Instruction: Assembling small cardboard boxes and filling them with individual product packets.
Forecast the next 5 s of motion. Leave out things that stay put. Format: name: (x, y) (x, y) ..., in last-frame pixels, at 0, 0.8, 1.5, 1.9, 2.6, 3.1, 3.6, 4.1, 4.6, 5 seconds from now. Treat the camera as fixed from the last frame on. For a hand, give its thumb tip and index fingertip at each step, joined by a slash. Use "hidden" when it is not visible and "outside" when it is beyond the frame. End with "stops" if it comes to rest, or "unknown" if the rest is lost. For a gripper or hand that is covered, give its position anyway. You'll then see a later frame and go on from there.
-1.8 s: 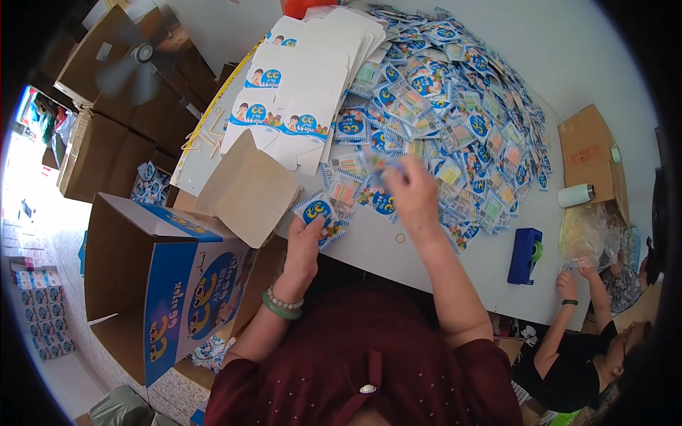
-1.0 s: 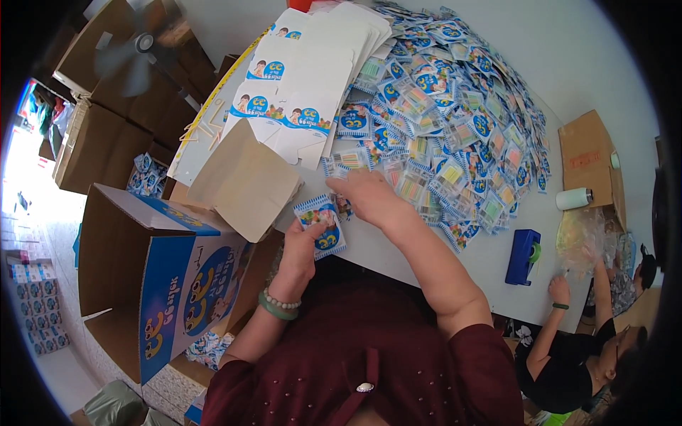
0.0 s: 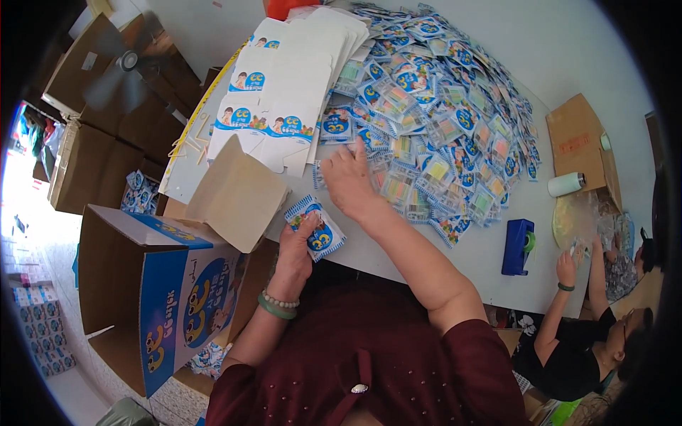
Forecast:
stack of blue candy packets: (315, 227) (322, 228) (330, 228) (328, 228) (327, 224) (331, 219) (333, 225) (338, 232) (344, 228) (337, 230)
clear packet of pink candy sticks: hidden (368, 178) (368, 178) (368, 178) (368, 175) (346, 212) hidden hidden hidden hidden
left hand: (314, 214)/(314, 210) (329, 223)/(323, 212) (331, 219)/(331, 208) (320, 216)/(328, 207) (316, 209)/(329, 203) (321, 211)/(327, 201) (340, 221)/(338, 210) (327, 233)/(339, 213) (341, 214)/(346, 208) (335, 217)/(339, 210)
right hand: (335, 175)/(327, 164) (390, 191)/(401, 184) (426, 200)/(431, 188) (446, 197)/(460, 192) (381, 188)/(390, 179) (350, 226)/(348, 208) (395, 203)/(393, 188) (458, 192)/(457, 180) (403, 225)/(406, 211) (460, 195)/(467, 184)

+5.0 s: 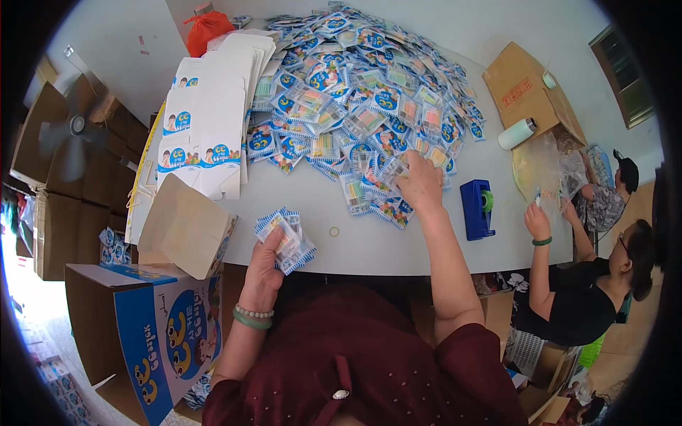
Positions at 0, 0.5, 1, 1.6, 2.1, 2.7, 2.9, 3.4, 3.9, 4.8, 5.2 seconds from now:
stack of blue candy packets: (286, 240) (294, 226) (277, 240) (280, 250) (302, 294) (264, 279) (266, 269) (269, 248) (274, 243) stops
clear packet of colored candy sticks: hidden hidden hidden (281, 203) (263, 222) (270, 220) (302, 209) hidden hidden hidden hidden
left hand: (280, 228)/(284, 220) (281, 218)/(292, 211) (270, 230)/(275, 222) (278, 241)/(286, 228) (285, 291)/(311, 271) (262, 274)/(264, 258) (260, 265)/(265, 248) (270, 245)/(271, 228) (276, 235)/(278, 222) stops
right hand: (402, 175)/(407, 162) (298, 230)/(301, 223) (311, 125)/(310, 103) (299, 246)/(291, 204) (305, 291)/(286, 265) (267, 227)/(270, 218) (294, 224)/(307, 213) (315, 210)/(325, 195) (286, 235)/(287, 225) (327, 198)/(335, 183) (346, 184)/(339, 182)

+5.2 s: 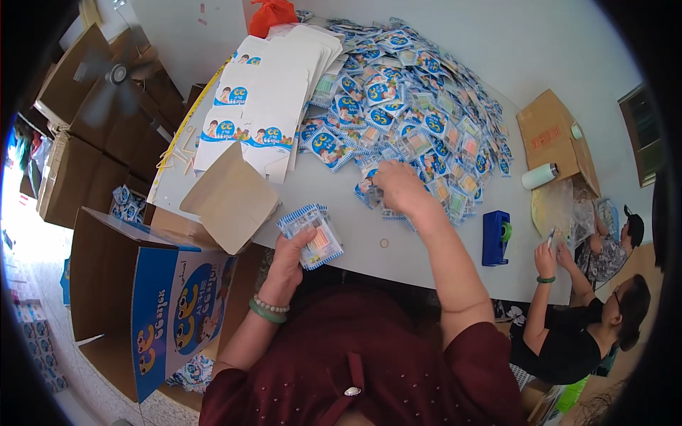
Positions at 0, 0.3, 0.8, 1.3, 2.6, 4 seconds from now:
stack of blue candy packets: (311, 235) (315, 235) (310, 239) (301, 237) (271, 242) (292, 233)
left hand: (315, 230)/(316, 218) (316, 231)/(317, 218) (315, 233)/(315, 218) (310, 238)/(298, 216) (231, 241)/(272, 220) (289, 232)/(291, 214)
right hand: (387, 193)/(380, 189) (391, 191)/(378, 183) (389, 193)/(381, 175) (378, 206)/(372, 193) (335, 217)/(330, 203) (304, 239)/(304, 232)

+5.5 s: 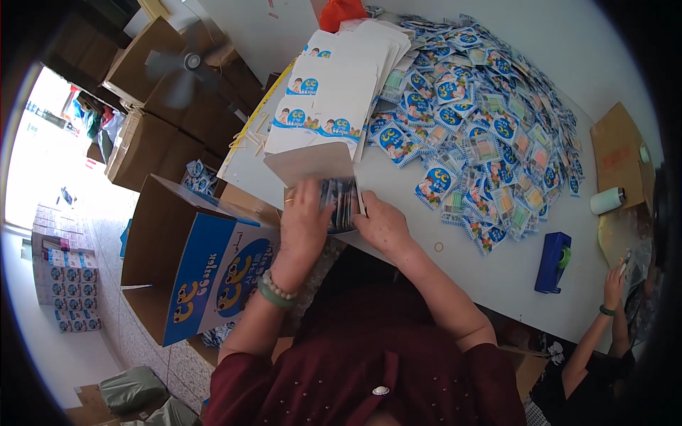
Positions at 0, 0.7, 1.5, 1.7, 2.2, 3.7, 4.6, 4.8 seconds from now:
small white cardboard box: (318, 192) (291, 190) stops
stack of blue candy packets: (332, 206) (306, 200) stops
second stack of blue candy packets: hidden hidden (395, 189) (395, 208) (396, 209) (410, 224) (388, 218) (387, 218)
left hand: (335, 210)/(316, 182) (378, 253)/(382, 250) (380, 196)/(378, 186) (392, 199)/(393, 190) (393, 194)/(396, 189) (408, 212)/(413, 206) (386, 207)/(389, 201) (384, 207)/(389, 200)
right hand: (355, 215)/(364, 204) (433, 186)/(427, 179) (401, 184)/(408, 177) (441, 176)/(438, 167) (453, 167)/(457, 163) (499, 216)/(507, 215) (475, 203)/(480, 200) (470, 207)/(472, 199)

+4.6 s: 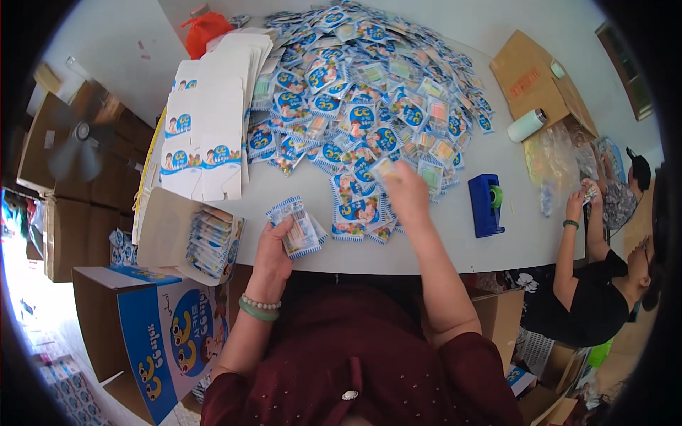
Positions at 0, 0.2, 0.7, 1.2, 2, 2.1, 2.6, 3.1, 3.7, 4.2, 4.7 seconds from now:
second stack of blue candy packets: (296, 227) (296, 227) (298, 220) (291, 227) (305, 217) (314, 224) (302, 225) (299, 227) (291, 235) (313, 230) (305, 235)
left hand: (290, 218)/(292, 210) (289, 218)/(292, 209) (294, 212)/(293, 203) (282, 216)/(290, 208) (299, 210)/(299, 198) (307, 213)/(310, 200) (300, 220)/(303, 206) (296, 212)/(298, 206) (290, 221)/(293, 214) (303, 215)/(308, 208) (306, 225)/(308, 216)
right hand: (380, 180)/(385, 174) (374, 186)/(375, 177) (357, 179)/(363, 159) (333, 202)/(333, 186) (335, 198)/(327, 188) (323, 204)/(319, 195) (311, 213)/(316, 210) (356, 200)/(355, 187) (350, 224)/(337, 222) (318, 225)/(323, 216) (364, 221)/(355, 210)

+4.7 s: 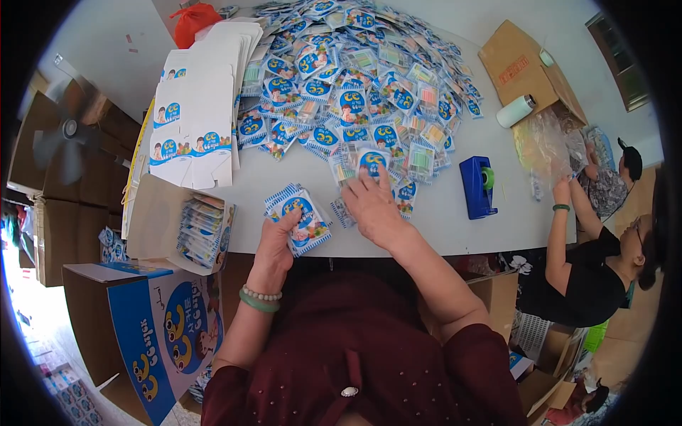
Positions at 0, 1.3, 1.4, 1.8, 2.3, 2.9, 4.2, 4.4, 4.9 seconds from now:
small white cardboard box: (184, 226) (184, 226) (184, 226) (184, 226) (184, 226) (184, 226) (184, 226) (182, 210) (245, 187)
second stack of blue candy packets: (297, 219) (301, 220) (302, 219) (301, 220) (300, 221) (303, 220) (209, 245) (185, 241) (246, 194)
clear packet of pink candy sticks: (352, 208) (390, 200) (381, 189) (369, 186) hidden hidden hidden hidden hidden
left hand: (299, 210)/(300, 200) (302, 213)/(304, 202) (303, 212)/(305, 202) (300, 214)/(302, 203) (302, 214)/(304, 204) (305, 214)/(306, 203) (210, 244)/(207, 217) (180, 243)/(179, 222) (253, 192)/(230, 173)
right hand: (357, 204)/(348, 193) (385, 195)/(393, 191) (381, 177)/(380, 178) (372, 181)/(380, 168) (424, 166)/(430, 161) (371, 190)/(381, 179) (229, 197)/(223, 202) (212, 194)/(219, 186) (293, 196)/(299, 194)

